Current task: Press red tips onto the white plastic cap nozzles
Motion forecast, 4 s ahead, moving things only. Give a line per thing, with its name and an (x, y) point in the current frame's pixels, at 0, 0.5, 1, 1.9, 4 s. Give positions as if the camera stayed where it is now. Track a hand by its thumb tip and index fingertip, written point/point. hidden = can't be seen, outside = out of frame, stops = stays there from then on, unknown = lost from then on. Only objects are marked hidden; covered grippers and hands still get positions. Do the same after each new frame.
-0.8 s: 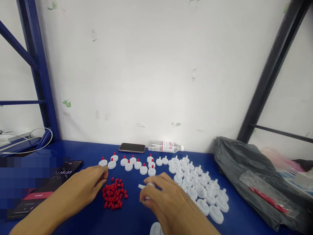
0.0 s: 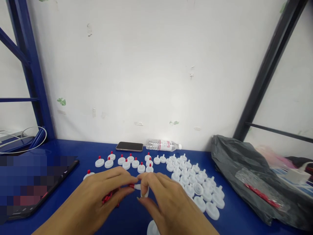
white plastic nozzle cap: (144, 188) (144, 189) (144, 192) (82, 194) hidden
white plastic nozzle cap: (153, 229) (153, 229) (153, 229) (153, 229) (155, 218)
right hand: (145, 198)/(139, 198) (136, 193)/(131, 178) (134, 195)/(130, 180) (151, 232)/(148, 215) outside/(147, 213)

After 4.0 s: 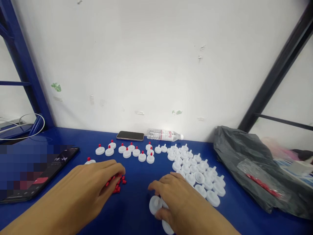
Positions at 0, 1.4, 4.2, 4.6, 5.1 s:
white plastic nozzle cap: (156, 205) (147, 182) hidden hidden hidden
white plastic nozzle cap: (165, 202) (165, 202) (156, 183) (154, 186) (153, 190)
right hand: (158, 222)/(147, 198) (144, 186)/(142, 182) (166, 186)/(157, 190) (146, 192)/(142, 178) (135, 210)/(139, 178)

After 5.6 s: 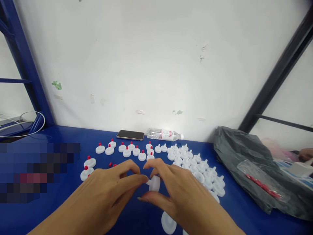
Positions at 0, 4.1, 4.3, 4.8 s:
white plastic nozzle cap: (154, 183) (132, 165) stops
white plastic nozzle cap: (169, 223) (150, 195) (147, 196) (147, 187)
left hand: (133, 177)/(148, 190) (113, 177)/(122, 185) (130, 179)/(138, 186) (134, 181)/(140, 188)
right hand: (143, 197)/(141, 176) (152, 201)/(141, 193) (143, 207)/(139, 190) (143, 194)/(142, 188)

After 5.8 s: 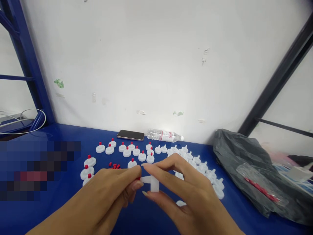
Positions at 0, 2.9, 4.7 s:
white plastic nozzle cap: hidden (156, 208) (150, 174)
right hand: (150, 187)/(138, 169) (157, 219)/(145, 205) (140, 175)/(143, 168)

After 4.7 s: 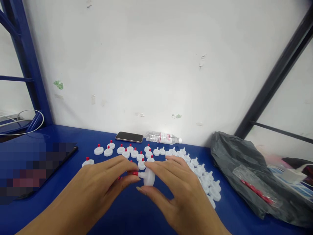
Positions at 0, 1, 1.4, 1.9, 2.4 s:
white plastic nozzle cap: (149, 176) (147, 181) (142, 193) (147, 179) (146, 173)
small red tip: hidden hidden (134, 190) (148, 173) (147, 167)
right hand: (138, 177)/(141, 170) (139, 177)/(138, 170) (150, 199)/(149, 192) (155, 199)/(150, 196) (184, 201)/(174, 205)

